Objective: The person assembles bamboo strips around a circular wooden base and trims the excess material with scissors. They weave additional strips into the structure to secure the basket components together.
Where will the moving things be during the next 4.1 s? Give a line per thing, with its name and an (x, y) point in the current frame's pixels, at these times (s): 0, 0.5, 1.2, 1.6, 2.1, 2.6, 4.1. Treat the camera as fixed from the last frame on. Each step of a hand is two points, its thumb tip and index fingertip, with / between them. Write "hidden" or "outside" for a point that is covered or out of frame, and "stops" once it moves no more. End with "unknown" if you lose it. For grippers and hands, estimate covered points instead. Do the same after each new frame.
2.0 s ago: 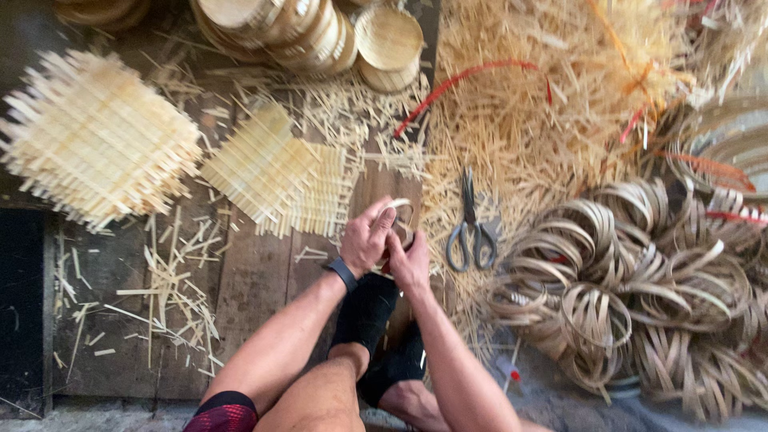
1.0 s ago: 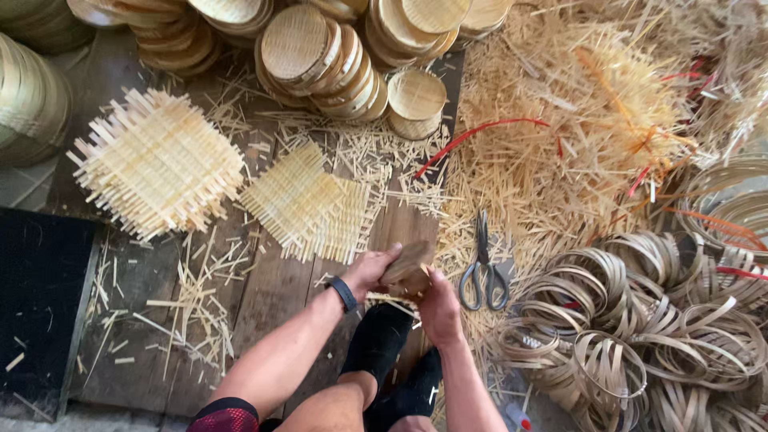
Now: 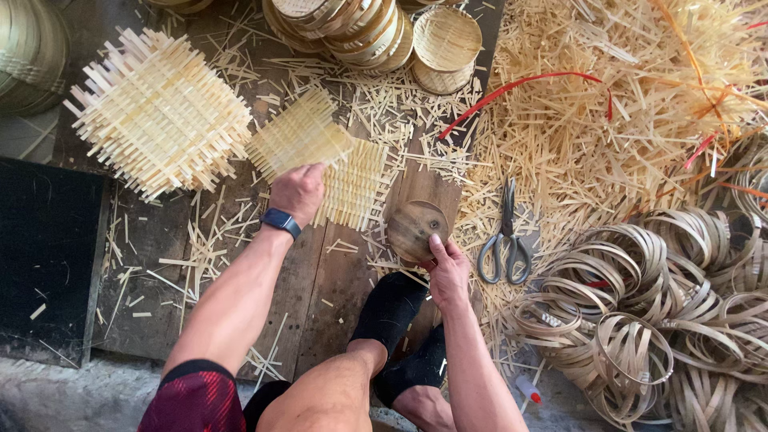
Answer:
woven bamboo mat: (300, 142) (422, 224) (419, 220) (418, 214) (419, 220) stops
bamboo rim ring: (632, 348) (632, 348) (632, 348) (643, 346) (641, 350) (447, 315) (424, 224)
left hand: (314, 170)/(321, 164) (399, 272)/(413, 258) (384, 217)/(379, 210) (390, 209)/(370, 181) (426, 188)/(415, 164) (455, 222)/(431, 264) (400, 199)/(400, 197)
right hand: (436, 238)/(430, 231) (448, 235)/(447, 234) (441, 237)/(443, 230) (618, 308)/(627, 306) (682, 357)/(681, 348) (462, 276)/(459, 263) (456, 235)/(457, 230)

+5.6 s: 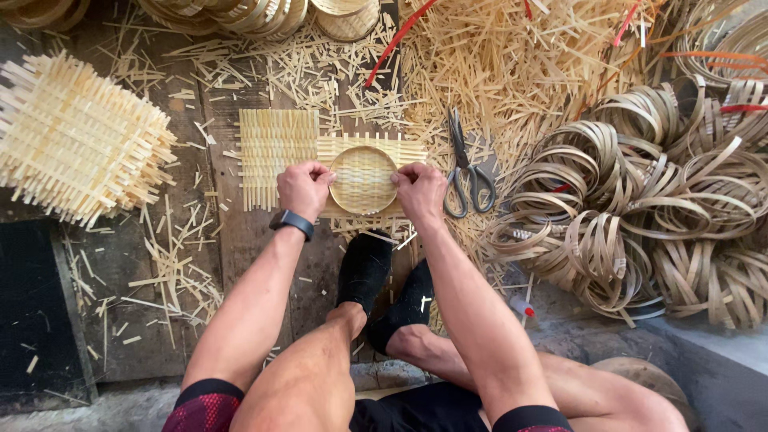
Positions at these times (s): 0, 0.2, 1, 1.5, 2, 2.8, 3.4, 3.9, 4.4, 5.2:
woven bamboo mat: (366, 178) (366, 178) (366, 178) (377, 174) (376, 178) (373, 177) (384, 172) (379, 162) (388, 164) (387, 169)
large metal scissors: (463, 169) (463, 169) (463, 169) (463, 169) (463, 169) (463, 169) (464, 166) (464, 192) (437, 190) (443, 177)
left hand: (332, 173)/(328, 171) (334, 173)/(329, 168) (336, 171)/(332, 167) (367, 151)/(371, 143) (381, 144)/(372, 151) (372, 147)/(370, 145) (382, 198)/(386, 171) (381, 166)/(376, 132) (402, 172)/(376, 145) (393, 178)/(388, 146)
right hand: (397, 175)/(401, 171) (397, 176)/(400, 173) (395, 176)/(402, 174) (400, 177)/(398, 195) (377, 210)/(369, 226) (434, 167)/(420, 174) (458, 201)/(478, 183) (453, 218)/(474, 223) (437, 209)/(463, 202) (447, 189)/(473, 176)

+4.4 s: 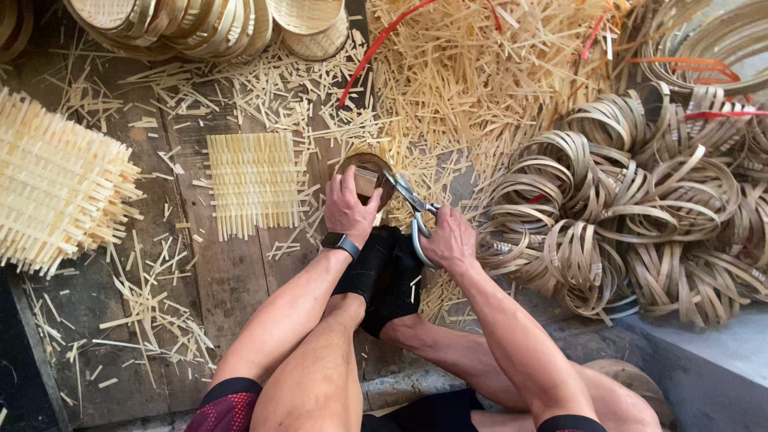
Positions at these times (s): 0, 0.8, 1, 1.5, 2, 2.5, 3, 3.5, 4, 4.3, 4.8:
large metal scissors: (416, 206) (421, 192) (423, 189) (423, 190) (421, 187) (415, 185) (414, 182) (419, 189) (410, 195) (435, 181) (437, 172)
left hand: (379, 191)/(351, 166) (370, 199)/(363, 168) (371, 197)/(363, 160) (370, 196)/(360, 167) (375, 197)/(376, 177) (364, 200)/(371, 175) (365, 199)/(377, 181) (355, 206)/(371, 182) (351, 205)/(370, 181) (352, 204)/(369, 180) (365, 205)/(367, 172)
right hand: (417, 226)/(442, 218) (426, 205)/(451, 190) (443, 199)/(455, 193) (443, 197)/(454, 190) (431, 200)/(454, 180) (425, 208)/(445, 181) (424, 200)/(446, 176) (440, 204)/(451, 190) (420, 216)/(445, 202) (446, 204)/(463, 202) (386, 191)/(390, 194)

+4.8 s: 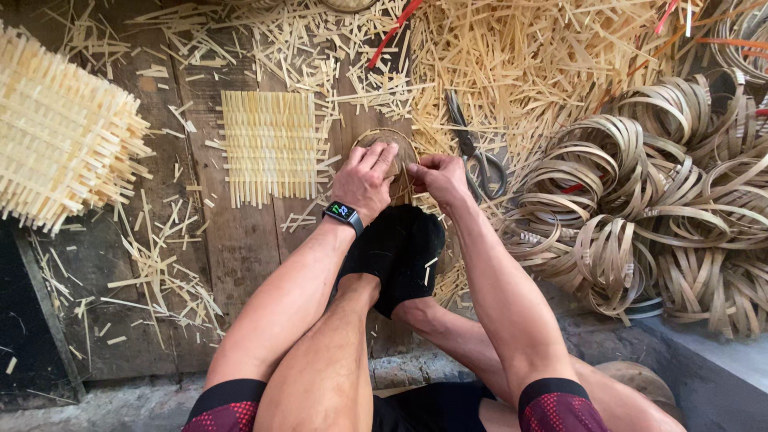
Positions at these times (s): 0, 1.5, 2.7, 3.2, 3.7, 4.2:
round wooden mold with block handle: (384, 164) (381, 165) (422, 160) (368, 159) (371, 155) hidden
woven bamboo mat: (384, 164) (381, 168) outside outside stops
woven bamboo mat: (270, 146) (270, 146) (270, 146) (270, 146) (273, 139) (291, 151)
bamboo rim ring: (385, 163) (381, 168) outside outside stops
left hand: (387, 179)/(393, 144) (363, 175)/(368, 175) outside (354, 141)/(350, 135) (258, 148)/(225, 141) (271, 104)/(267, 96)
right hand: (409, 165)/(413, 169) (405, 171)/(413, 179) (445, 164)/(432, 176) (389, 159)/(386, 158) (394, 160)/(389, 153) (409, 154)/(401, 149)

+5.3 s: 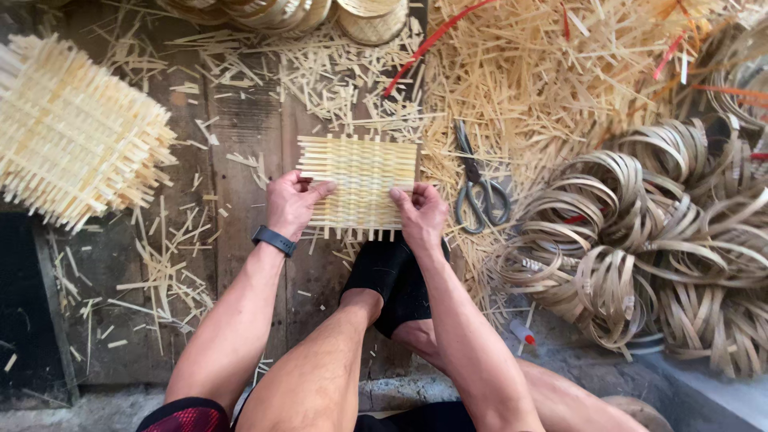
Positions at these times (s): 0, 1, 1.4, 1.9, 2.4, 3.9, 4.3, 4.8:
bamboo rim ring: hidden (701, 251) (562, 154) (451, 221) (400, 269) (377, 231) (369, 187) (364, 187)
left hand: (333, 185)/(324, 176) (264, 158)/(237, 140) (310, 141)/(284, 127) (443, 229)/(465, 206) (385, 159)/(383, 219) (362, 174)/(355, 188) (337, 179)/(335, 171) (333, 177)/(327, 171)
right hand: (394, 192)/(403, 190) (672, 247)/(671, 248) (534, 183)/(533, 181) (463, 223)/(462, 221) (400, 227)/(390, 207) (407, 179)/(410, 206) (406, 184)/(410, 179) (399, 180)/(404, 174)

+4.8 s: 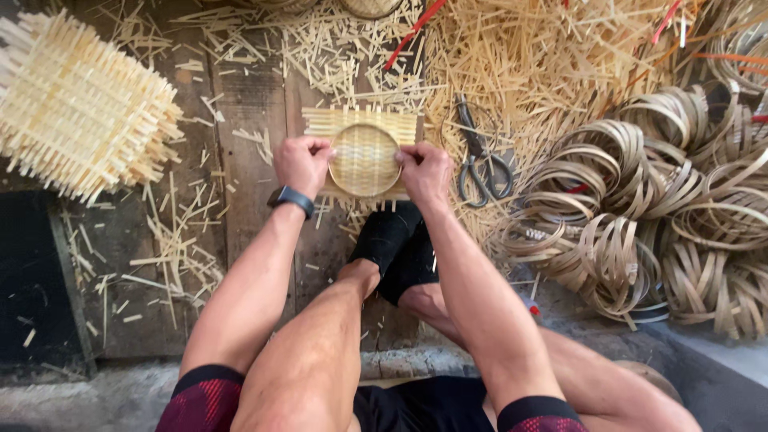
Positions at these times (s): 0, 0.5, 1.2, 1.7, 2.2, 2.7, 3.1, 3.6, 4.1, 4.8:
round wooden mold with block handle: hidden hidden hidden hidden hidden hidden (378, 143) (364, 157) (370, 151) (387, 144)
woven bamboo mat: (362, 156) (362, 156) (362, 156) (371, 155) (366, 152) (370, 151) (396, 130) (369, 151) (371, 146) (389, 136)
large metal scissors: (476, 154) (476, 154) (476, 154) (476, 154) (476, 154) (476, 154) (476, 154) (476, 154) (472, 159) (441, 163)
left hand: (333, 150)/(327, 143) (334, 149)/(330, 144) (337, 145)/(333, 141) (368, 122)/(374, 123) (373, 113)/(363, 125) (370, 112)/(366, 118) (384, 149)/(379, 143) (382, 179)/(366, 137) (376, 168)/(391, 127) (402, 166)/(381, 135)
right hand: (399, 152)/(404, 147) (401, 149)/(406, 144) (403, 148)/(409, 144) (368, 185)/(362, 205) (392, 168)/(390, 176) (398, 138)/(400, 146) (470, 171)/(477, 161) (572, 179)/(585, 175) (476, 199)/(492, 186) (445, 181)/(473, 168)

